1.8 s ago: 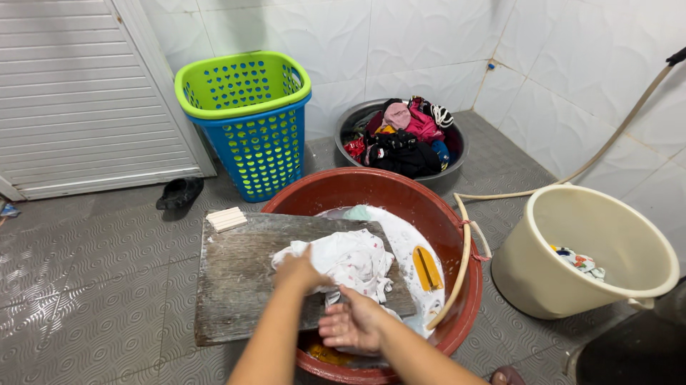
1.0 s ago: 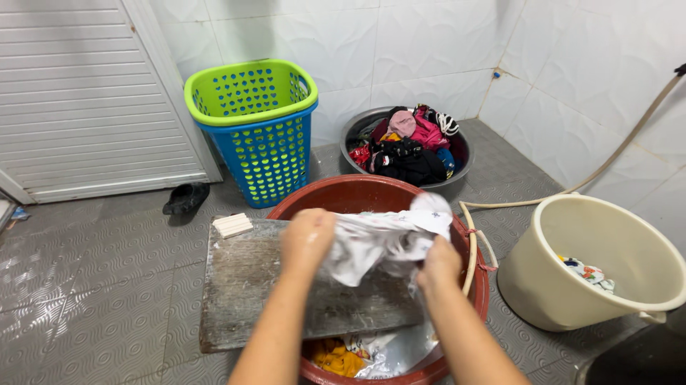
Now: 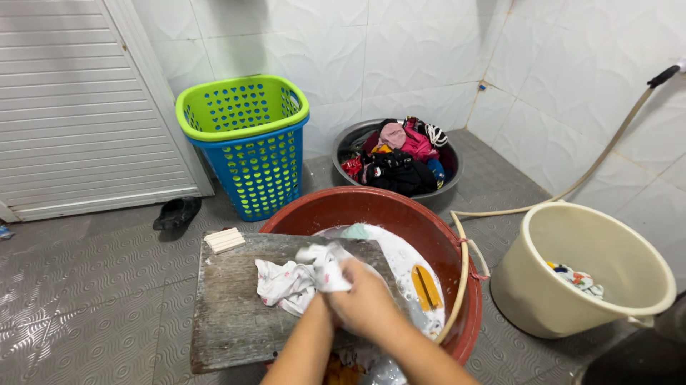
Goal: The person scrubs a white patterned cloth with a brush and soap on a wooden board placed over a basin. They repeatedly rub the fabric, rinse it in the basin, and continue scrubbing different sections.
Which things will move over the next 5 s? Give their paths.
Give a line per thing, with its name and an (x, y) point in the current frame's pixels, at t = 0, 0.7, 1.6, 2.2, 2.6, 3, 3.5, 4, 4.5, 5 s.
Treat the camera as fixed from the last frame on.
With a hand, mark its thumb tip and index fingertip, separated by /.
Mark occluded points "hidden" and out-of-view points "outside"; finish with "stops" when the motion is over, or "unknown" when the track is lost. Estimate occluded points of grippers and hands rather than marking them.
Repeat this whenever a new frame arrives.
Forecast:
white star-patterned garment: (311, 278) (350, 285) (380, 241) (358, 171) (348, 164) (330, 136) (325, 267) (325, 266) (319, 265) (315, 264)
orange scrub brush: (426, 287) (426, 287) (426, 287) (426, 287) (426, 287) (426, 287) (419, 279) (414, 275) (382, 279) (382, 271)
left hand: (344, 251)/(366, 260) (373, 248)/(395, 264) (253, 209)/(248, 197) (241, 119)/(228, 93) (225, 104)/(227, 109) (201, 72)/(198, 73) (260, 305)/(250, 291) (258, 312)/(252, 292) (256, 314)/(256, 311) (252, 310)/(252, 304)
right hand: (333, 290)/(338, 268) (373, 259)/(370, 248) (490, 185)/(464, 186) (456, 104)/(455, 104) (447, 83)/(438, 94) (436, 61)/(431, 73) (421, 281)/(428, 272) (409, 295)/(425, 278) (379, 298)/(376, 272) (380, 288)/(379, 269)

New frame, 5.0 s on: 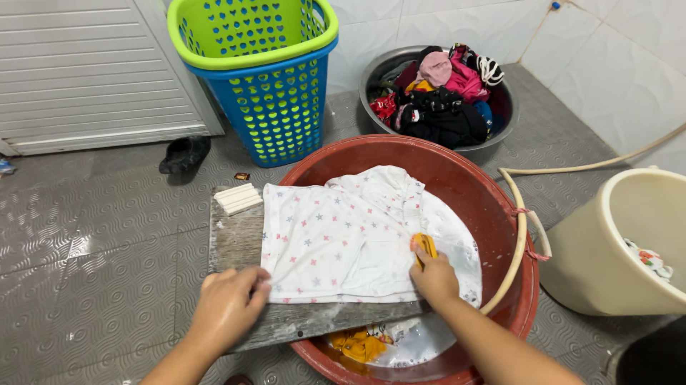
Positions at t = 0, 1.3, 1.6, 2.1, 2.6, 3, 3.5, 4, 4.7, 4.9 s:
white star-patterned garment: (343, 237) (349, 225) (335, 234) (341, 237) (346, 244) (346, 239) (345, 243) (354, 248) (357, 238) (342, 244)
orange scrub brush: (423, 249) (307, 184) (352, 197) (405, 230) (464, 273) (440, 269) (438, 275) (470, 268) (331, 236) (405, 219)
left hand: (268, 291)/(267, 282) (258, 280)/(254, 275) (257, 279)/(252, 278) (259, 277)/(254, 277) (259, 276)/(253, 276) (275, 278)/(264, 256) (276, 278)/(271, 258) (273, 294)/(273, 276) (273, 284)/(272, 270) (267, 288)/(264, 266)
right hand: (415, 263)/(414, 240) (307, 200)/(306, 197) (351, 209)/(351, 206) (392, 246)/(388, 237) (445, 270)/(452, 257) (421, 266)/(448, 247) (430, 284)/(440, 265) (457, 267)/(458, 268) (327, 266)/(321, 237) (394, 233)/(393, 217)

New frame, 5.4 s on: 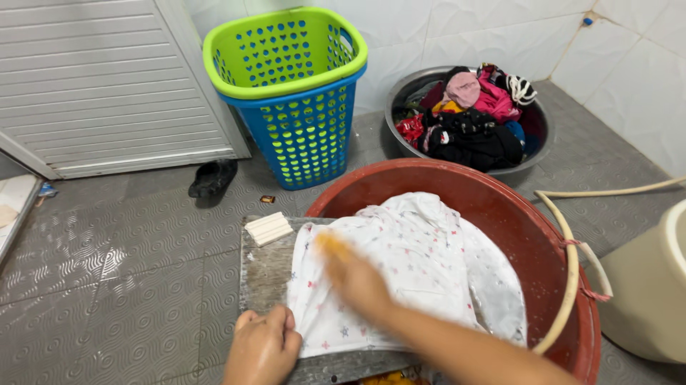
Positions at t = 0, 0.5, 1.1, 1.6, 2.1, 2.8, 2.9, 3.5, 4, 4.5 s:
white star-patterned garment: (391, 269) (385, 269) (392, 267) (395, 268) (389, 266) (386, 265) (368, 277) (379, 283) (391, 280) (402, 289)
orange scrub brush: (333, 247) (308, 299) (312, 260) (321, 241) (315, 245) (321, 298) (381, 238) (437, 256) (486, 286) (456, 283)
left hand: (291, 329)/(289, 322) (288, 330)/(285, 325) (286, 334)/(284, 330) (285, 333)/(282, 335) (286, 334)/(282, 339) (288, 327)/(287, 323) (284, 331)/(285, 324) (305, 315)/(294, 299) (317, 291)/(313, 275) (330, 270)/(337, 282)
right hand: (330, 266)/(330, 244) (315, 333)/(305, 309) (317, 281)/(313, 266) (317, 257)/(322, 247) (311, 264)/(315, 248) (336, 330)/(326, 302) (387, 237)/(378, 256) (424, 261)/(430, 255) (485, 284)/(487, 281) (451, 291)/(456, 290)

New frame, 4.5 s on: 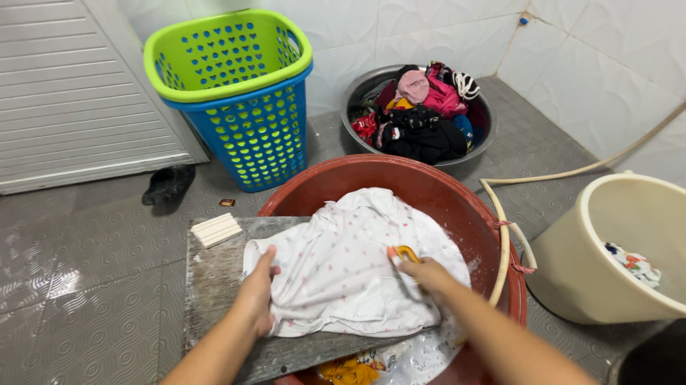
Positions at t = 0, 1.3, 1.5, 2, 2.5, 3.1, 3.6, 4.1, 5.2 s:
white star-patterned garment: (348, 267) (334, 275) (351, 264) (333, 277) (342, 278) (381, 278) (377, 289) (346, 287) (314, 294)
orange scrub brush: (404, 259) (379, 225) (293, 273) (340, 258) (391, 254) (430, 265) (431, 272) (425, 248) (590, 179)
left hand: (277, 256)/(286, 268) (277, 309)/(269, 295) (278, 310)/(270, 296) (280, 323)/(272, 319) (295, 296)/(288, 303) (387, 326)/(386, 333) (341, 261)/(342, 249) (266, 297)/(274, 302) (85, 375)/(147, 236)
right hand: (398, 266)/(406, 266) (370, 238)/(366, 225) (347, 249)/(341, 230) (345, 282)/(335, 259) (390, 273)/(380, 247) (422, 272)/(429, 257) (422, 269)/(435, 263) (416, 247)/(413, 254) (627, 202)/(561, 166)

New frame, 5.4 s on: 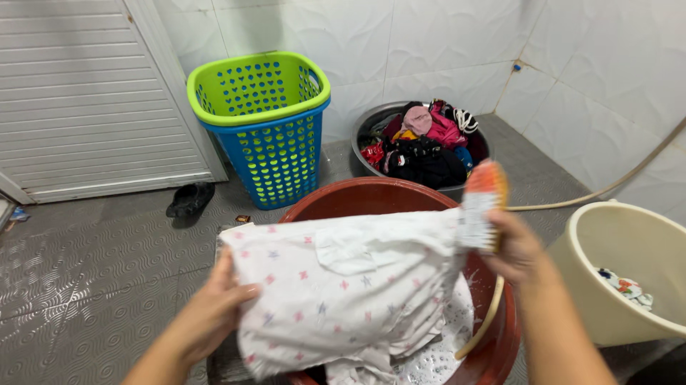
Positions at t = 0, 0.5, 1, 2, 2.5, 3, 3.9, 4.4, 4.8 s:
white star-patterned garment: (345, 283) (342, 290) (327, 280) (328, 286) (327, 284) (323, 289) (335, 294) (336, 291) (342, 276)
orange scrub brush: (482, 205) (437, 268) (383, 233) (386, 240) (388, 239) (367, 245) (385, 257) (388, 257) (408, 187)
left hand: (257, 292)/(237, 246) (278, 297)/(271, 262) (269, 289)/(269, 283) (268, 287)/(269, 280) (266, 288)/(268, 280) (267, 285)/(268, 280) (268, 281)/(276, 266) (270, 278)/(276, 266) (256, 257)/(260, 251)
right hand: (488, 216)/(470, 203) (426, 275)/(434, 264) (377, 242)/(373, 234) (371, 247)/(368, 241) (380, 249)/(379, 242) (361, 256)/(361, 261) (378, 264)/(398, 236) (380, 262)/(388, 246) (400, 201)/(412, 179)

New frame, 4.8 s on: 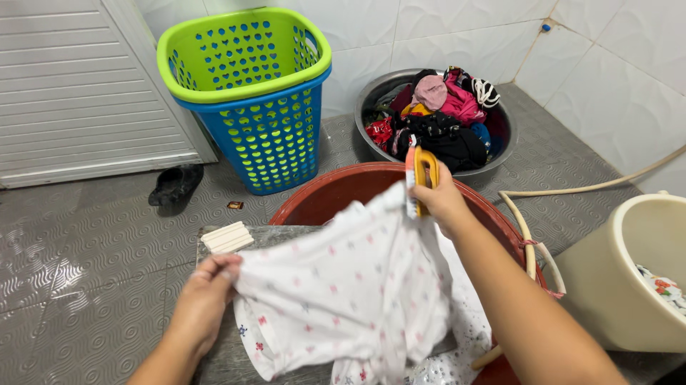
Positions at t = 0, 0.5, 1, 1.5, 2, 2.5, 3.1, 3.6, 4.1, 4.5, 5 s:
white star-patterned garment: (343, 289) (336, 291) (327, 286) (327, 289) (325, 294) (320, 295) (332, 287) (335, 279) (341, 279) (334, 287) (343, 286)
orange scrub brush: (421, 180) (434, 260) (357, 258) (389, 239) (400, 238) (390, 255) (343, 275) (329, 268) (290, 284) (332, 268) (425, 243)
left hand: (239, 270)/(245, 261) (279, 301)/(277, 289) (243, 296)/(241, 293) (240, 294)/(240, 291) (241, 296)/(240, 294) (236, 298)/(239, 293) (238, 296)/(246, 274) (239, 294)/(245, 261) (239, 293)/(245, 267) (238, 295)/(242, 271) (247, 292)/(246, 272)
right hand: (411, 197)/(425, 168) (432, 276)/(442, 254) (357, 279)/(351, 262) (370, 259)/(363, 248) (359, 254)/(354, 264) (360, 263)/(363, 276) (343, 297)/(342, 296) (335, 299)/(332, 278) (314, 302)/(315, 293) (334, 292)/(336, 294) (416, 251)/(437, 237)

